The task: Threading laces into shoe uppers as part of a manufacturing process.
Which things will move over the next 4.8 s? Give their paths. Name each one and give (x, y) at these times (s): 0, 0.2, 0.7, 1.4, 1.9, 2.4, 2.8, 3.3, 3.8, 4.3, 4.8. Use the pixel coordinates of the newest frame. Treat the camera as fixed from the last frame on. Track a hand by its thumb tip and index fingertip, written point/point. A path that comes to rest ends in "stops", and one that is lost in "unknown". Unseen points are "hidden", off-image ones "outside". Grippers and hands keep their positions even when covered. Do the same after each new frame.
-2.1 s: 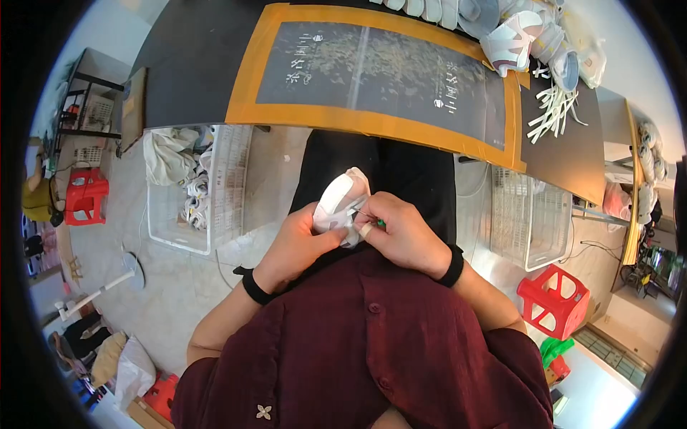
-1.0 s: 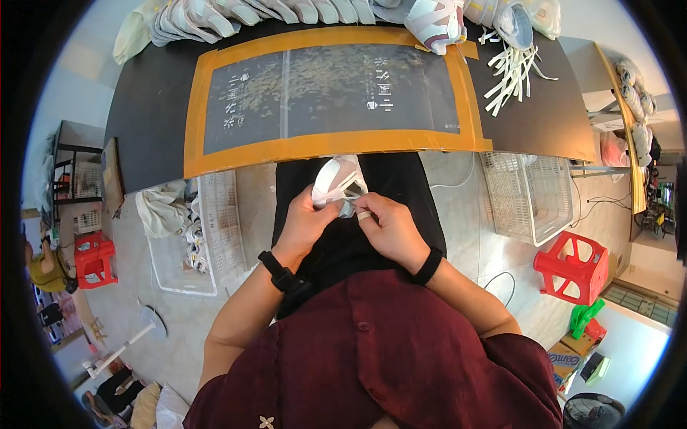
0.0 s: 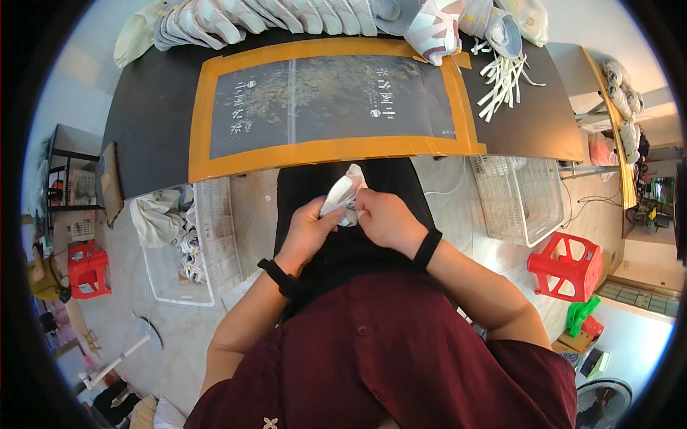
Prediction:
white and pink shoe upper: (343, 195) (348, 195) (346, 187) (344, 186) (340, 189) (337, 190) (336, 192) (333, 195) (335, 198) (317, 204) (308, 203)
white shoelace: (351, 205) (354, 210) (352, 201) (349, 190) (343, 200) (346, 192) (344, 194) (343, 197) (343, 204) hidden hidden
left hand: (342, 211)/(342, 206) (348, 211)/(347, 206) (344, 206)/(342, 206) (341, 203)/(343, 199) (337, 203)/(340, 200) (336, 204)/(338, 198) (332, 206)/(334, 199) (334, 211)/(334, 203) (335, 217)/(333, 206) (317, 225)/(315, 220) (304, 222)/(303, 221)
right hand: (362, 216)/(361, 210) (362, 214)/(360, 209) (355, 209)/(350, 203) (350, 210)/(349, 206) (349, 208)/(347, 207) (358, 205)/(358, 204) (357, 211)/(356, 210) (357, 215)/(354, 213) (356, 217)/(354, 216) (331, 226)/(326, 220) (317, 229)/(314, 223)

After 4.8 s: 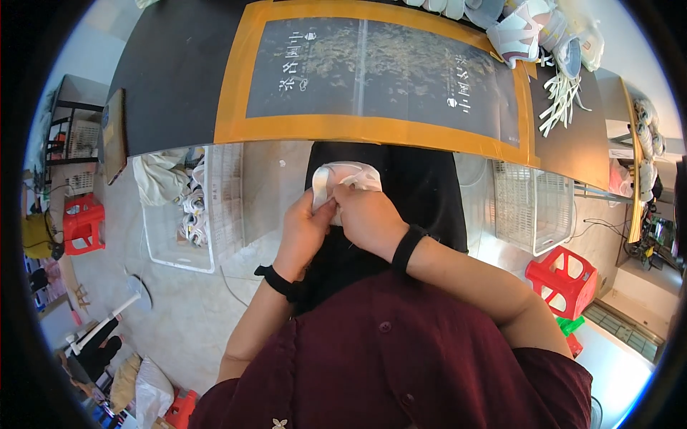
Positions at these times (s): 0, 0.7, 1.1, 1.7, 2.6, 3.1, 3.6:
white and pink shoe upper: (341, 182) (382, 49) (354, 80) (346, 86) (385, 96) (453, 190) (440, 181)
green-handled lacing hook: hidden hidden hidden hidden outside (465, 156) (431, 170)
white shoelace: hidden (406, 51) (360, 79) (373, 89) (397, 106) hidden hidden
left hand: (334, 202)/(332, 201) (378, 66)/(384, 57) (343, 89)/(340, 85) (345, 103)/(347, 101) (368, 115)/(367, 96) (397, 204)/(431, 197) (394, 205)/(429, 200)
right hand: (347, 212)/(344, 205) (449, 107)/(435, 88) (384, 91)/(384, 88) (359, 100)/(359, 98) outside/(456, 6) (489, 172)/(476, 152) (463, 182)/(462, 171)

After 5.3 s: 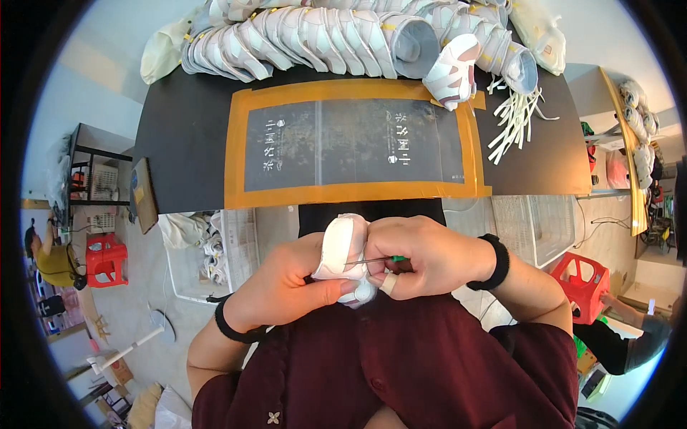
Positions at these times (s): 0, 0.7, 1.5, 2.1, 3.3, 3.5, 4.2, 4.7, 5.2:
white and pink shoe upper: (346, 257) (335, 230) (348, 255) (345, 259) (310, 126) (317, 159) (311, 154) (307, 143) (304, 147)
green-handled lacing hook: (386, 258) (401, 193) hidden hidden hidden (443, 171) (387, 144) (368, 151) (365, 154)
white shoelace: hidden (352, 238) (358, 267) (358, 267) (323, 115) (333, 161) (336, 157) (331, 149) (329, 155)
left hand: (348, 283)/(356, 261) (318, 251)/(325, 219) (330, 257)/(348, 245) (325, 256)/(343, 246) (295, 146)/(297, 115) (294, 167)/(302, 132) (312, 161)/(318, 130) (312, 156)/(316, 129) (317, 162)/(320, 139)
right hand: (381, 280)/(382, 266) (379, 203)/(365, 185) (399, 264)/(390, 263) (387, 259)/(386, 254) (363, 163)/(363, 154) (407, 155)/(410, 145) (345, 155)/(345, 149) (334, 154)/(341, 147) unknown

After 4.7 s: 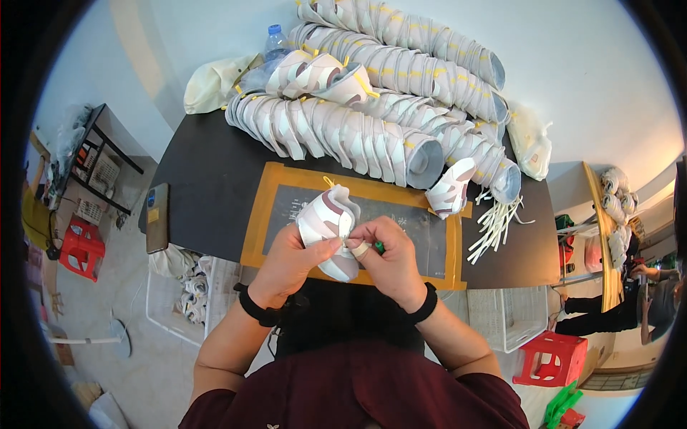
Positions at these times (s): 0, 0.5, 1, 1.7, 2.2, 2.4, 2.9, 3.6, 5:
white and pink shoe upper: (331, 230) (329, 232) (323, 237) (312, 229) (314, 230) (316, 230) (319, 225) (324, 224) (314, 216)
green-handled lacing hook: (377, 246) (373, 247) (370, 248) (358, 252) (347, 252) hidden hidden hidden hidden
left hand: (335, 242)/(340, 220) (338, 248)/(342, 229) (335, 250)/(338, 235) (324, 242)/(326, 228) (324, 240)/(327, 227) (326, 243)/(330, 230) (327, 235)/(329, 224) (322, 237)/(325, 228) (313, 224)/(316, 221)

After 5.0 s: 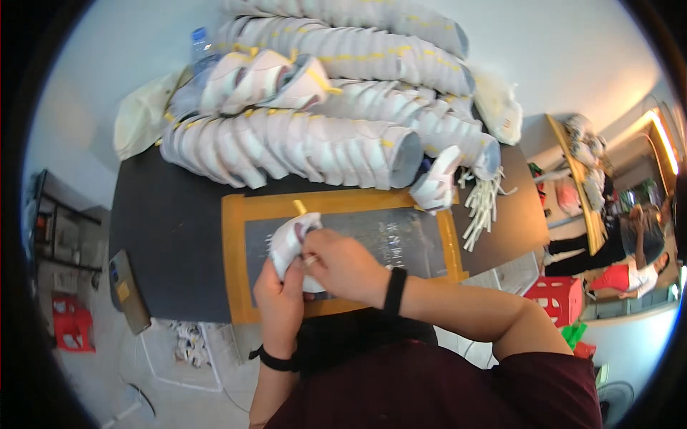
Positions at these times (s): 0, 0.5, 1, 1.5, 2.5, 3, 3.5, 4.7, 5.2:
white and pink shoe upper: (294, 247) (301, 251) (296, 248) (305, 279) (355, 345) (350, 349) (351, 326) (348, 348) (349, 352)
green-handled lacing hook: hidden hidden hidden hidden (371, 356) (389, 315) (410, 265) (385, 330) (376, 336)
white shoelace: hidden hidden hidden (319, 291) (361, 358) (361, 344) hidden (356, 352) (361, 359)
left hand: (296, 258)/(298, 252) (299, 262)/(301, 254) (295, 261)/(296, 256) (289, 282)/(292, 250) (349, 370)/(368, 366) (341, 373)/(360, 375) (329, 359)/(325, 356) (345, 340)/(341, 309) (350, 356)/(346, 323)
right hand: (309, 263)/(311, 255) (318, 261)/(318, 258) (305, 262)/(313, 256) (398, 250)/(402, 251) (389, 350)/(381, 346) (371, 333)/(363, 332) (399, 272)/(384, 261) (363, 345)/(355, 337) (365, 349)/(361, 338)

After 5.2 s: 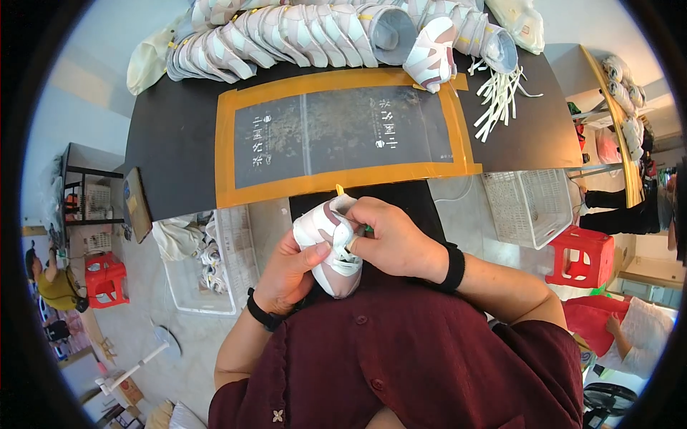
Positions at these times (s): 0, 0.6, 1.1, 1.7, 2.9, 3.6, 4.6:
white and pink shoe upper: (331, 245) (284, 196) (317, 133) (310, 129) (315, 133) (322, 133) (329, 134)
green-handled lacing hook: (365, 230) (400, 192) hidden hidden hidden hidden hidden
white shoelace: (345, 255) (308, 192) (308, 166) (309, 140) hidden hidden hidden
left hand: (327, 246)/(332, 211) (273, 224)/(268, 171) (316, 145)/(313, 107) (302, 185)/(314, 164) (310, 119)/(310, 113) (310, 120)/(313, 114) (316, 154)/(320, 133)
right hand: (351, 243)/(348, 231) (369, 194)/(361, 177) (352, 156)/(341, 131) (340, 160)/(338, 145) (326, 168)/(324, 134) (328, 168)/(324, 133) (347, 130)/(352, 117)

